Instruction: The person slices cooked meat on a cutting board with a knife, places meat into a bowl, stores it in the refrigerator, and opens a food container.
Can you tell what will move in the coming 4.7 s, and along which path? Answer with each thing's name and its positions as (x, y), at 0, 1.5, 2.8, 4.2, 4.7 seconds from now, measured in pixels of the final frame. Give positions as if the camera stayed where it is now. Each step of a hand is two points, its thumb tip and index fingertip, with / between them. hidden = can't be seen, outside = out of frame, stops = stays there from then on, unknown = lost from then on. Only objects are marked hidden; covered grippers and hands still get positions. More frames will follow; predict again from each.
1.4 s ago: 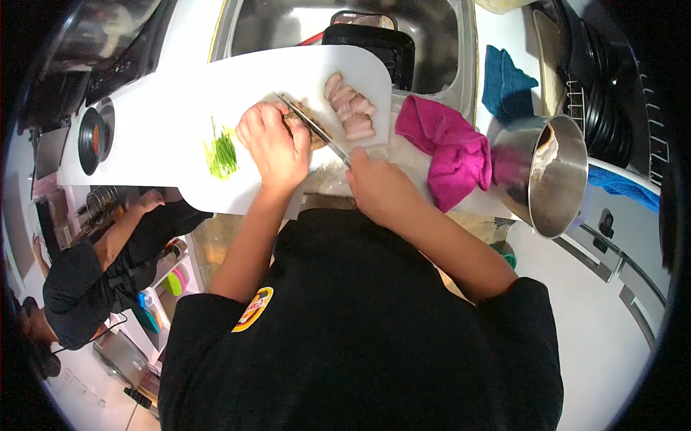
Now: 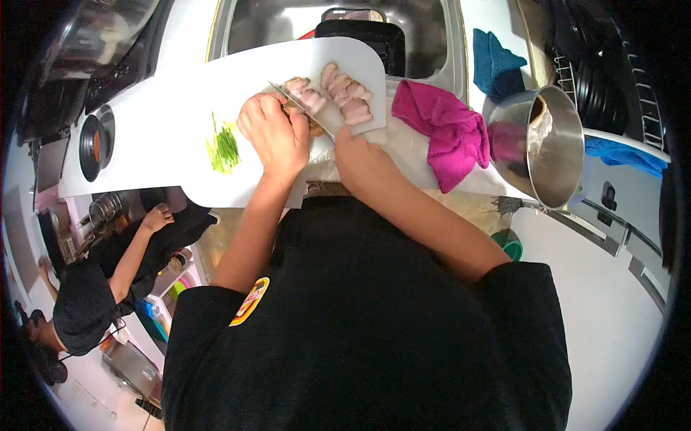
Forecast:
steel kitchen knife: (308, 113) (323, 131) (324, 133) (438, 166) (441, 172)
block of cooked pork: (307, 121) (305, 120) (306, 124) (282, 119) (282, 119)
left hand: (297, 112)/(286, 102) (293, 113)/(284, 102) (293, 113)/(284, 104) (311, 111)/(303, 93) (314, 74)/(311, 61)
right hand: (347, 158)/(354, 148) (376, 176)/(377, 171) (365, 169)/(366, 162) (441, 213)/(450, 207) (443, 216)/(452, 213)

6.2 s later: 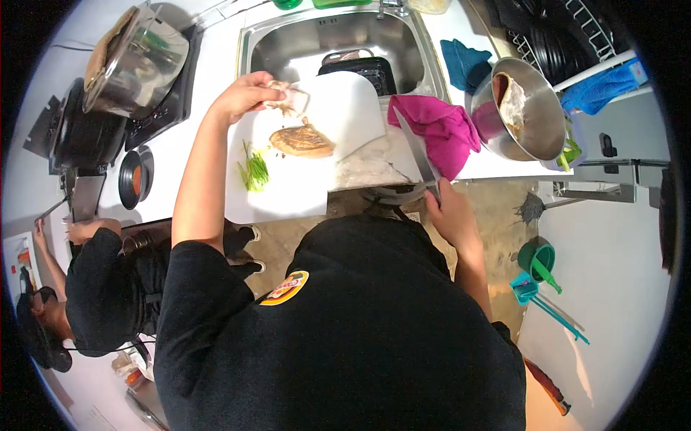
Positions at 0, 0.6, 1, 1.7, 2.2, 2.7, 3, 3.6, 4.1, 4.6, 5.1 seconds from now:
steel kitchen knife: (419, 154) (418, 155) (421, 159) (423, 161) (431, 166) (433, 168) (404, 154) (366, 143) (363, 120) (329, 131) (329, 131)
block of cooked pork: (301, 141) (301, 141) (301, 141) (301, 141) (301, 141) (301, 141) (306, 144) (305, 157) (385, 79) (567, 135) (551, 144)
bunch of pork slices: (287, 99) (269, 117) (262, 125) stops
lower refrigerator door: (602, 170) (602, 170) (602, 170) (602, 170) (602, 170) (602, 170) (602, 170) (602, 170) (602, 170) (602, 170) (585, 193)
left hand: (285, 94)/(275, 90) (269, 125)/(273, 105) (260, 137)/(262, 116) (264, 106)/(262, 96) (303, 120)/(309, 115) (250, 115)/(253, 111) (298, 157)/(304, 123) (297, 171)/(301, 146) (386, 102)/(375, 53) (540, 81)/(525, 42) (506, 129)/(506, 141)
right hand: (431, 192)/(443, 191) (431, 196)/(441, 194) (433, 199)/(443, 196) (433, 200)/(443, 198) (440, 205)/(451, 208) (440, 208)/(451, 213) (416, 183)/(425, 179) (388, 181)/(395, 173) (337, 143)/(339, 136) (580, 201)/(578, 196) (615, 207)/(612, 209)

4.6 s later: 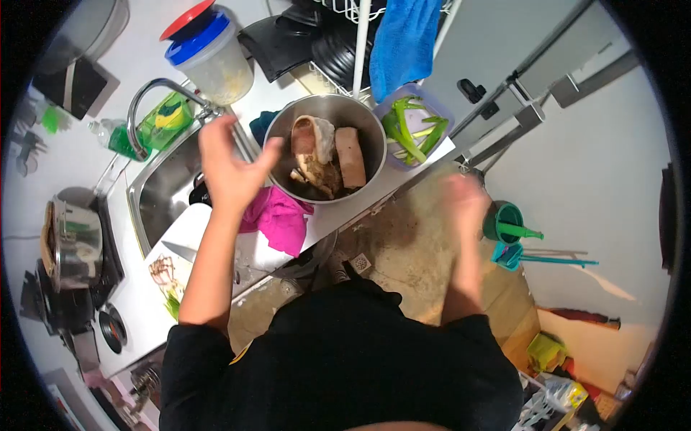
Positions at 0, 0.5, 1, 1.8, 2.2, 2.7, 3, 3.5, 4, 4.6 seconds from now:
block of cooked pork: (350, 157) (351, 173) (487, 210) hidden hidden hidden hidden hidden hidden hidden
steel mixing bowl: (325, 148) (324, 146) (418, 210) (429, 82) hidden hidden hidden hidden hidden hidden
lower refrigerator door: (491, 121) (485, 152) (550, 159) (552, 152) (547, 159) (544, 161) (545, 154) (552, 156) (502, 159) (486, 127)
clear food container with eggs: hidden hidden hidden (484, 73) (484, 73) (493, 87) (499, 97) (512, 118) (444, 271) (215, 326)
orange container lid: hidden hidden hidden (486, 66) (486, 66) (496, 80) (503, 90) (516, 112) (438, 265) (203, 311)
left hand: (276, 139)/(236, 120) (310, 186)/(323, 193) (405, 258)/(408, 265) (426, 71)/(432, 73) (488, 47)/(482, 50) (485, 48)/(473, 51) (478, 49)/(461, 50) (525, 134)/(505, 105) (445, 296)/(421, 261) (224, 342)/(181, 320)
right hand: (451, 186)/(448, 182) (529, 140)/(529, 144) (583, 190)/(581, 187) (583, 207)/(581, 207) (579, 210)/(576, 210) (577, 209)/(575, 209) (576, 207)/(574, 206) (574, 195)/(572, 192) (535, 156)/(539, 151) (343, 215)/(340, 201)

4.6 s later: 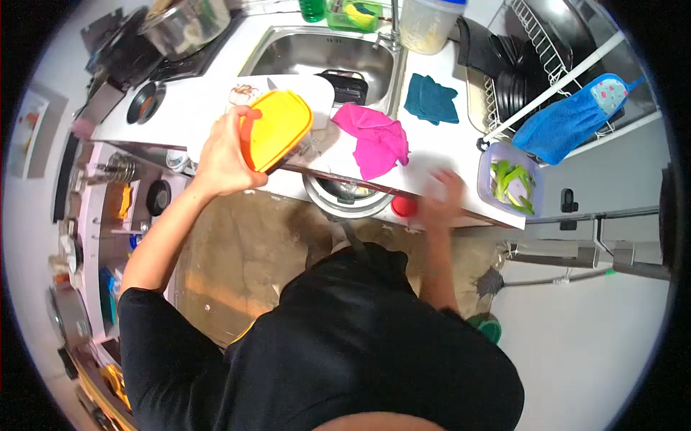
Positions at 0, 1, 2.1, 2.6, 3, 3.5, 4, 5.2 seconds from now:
clear food container with eggs: (283, 142) (382, 146) (371, 147) (371, 141) stops
orange container lid: (276, 129) (387, 141) (392, 144) (439, 126) (439, 136) stops
chrome faucet handle: (385, 43) (385, 43) (385, 43) (385, 43) (386, 41) hidden hidden (371, 40)
left hand: (262, 168)/(255, 114) (364, 152)/(377, 98) (310, 117)/(338, 121) (279, 88)/(285, 87) (314, 59)/(318, 57) (344, 50)/(347, 51) (347, 50)/(348, 50) (309, 29)/(312, 14)
right hand: (432, 183)/(442, 171) (412, 117)/(418, 123) (335, 116)/(345, 111) (428, 105)/(444, 120) (373, 45)/(375, 46) (334, 39)/(336, 38) (335, 42)/(338, 41) (347, 43)/(354, 41)

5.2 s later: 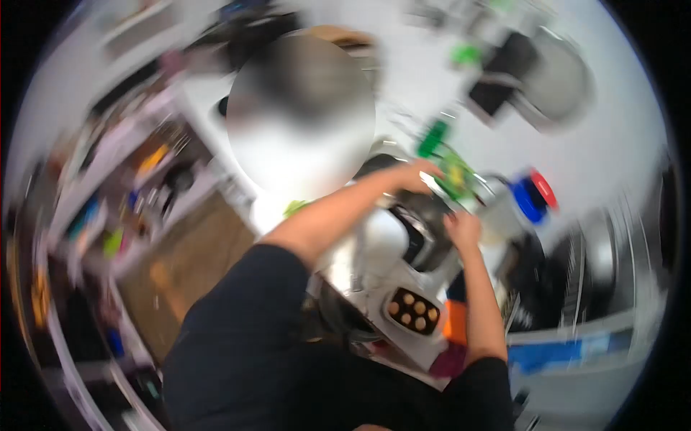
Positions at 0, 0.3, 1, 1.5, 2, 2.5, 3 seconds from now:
bright blue hand towel: (561, 351) (561, 351) (539, 395) outside outside hidden hidden
dark smartphone: hidden hidden hidden hidden outside (101, 429) (73, 389)
left hand: (433, 190)/(444, 178) (402, 179)/(409, 168) (554, 389)/(555, 378) outside/(531, 380) (202, 409)/(199, 406) (104, 426)/outside (81, 389)/(70, 385)
right hand: (448, 219)/(452, 219) (519, 286)/(528, 280) (541, 390)/(546, 378) (466, 417)/(480, 417) (286, 396)/(289, 389) (156, 365)/(154, 359) (107, 388)/(115, 392)

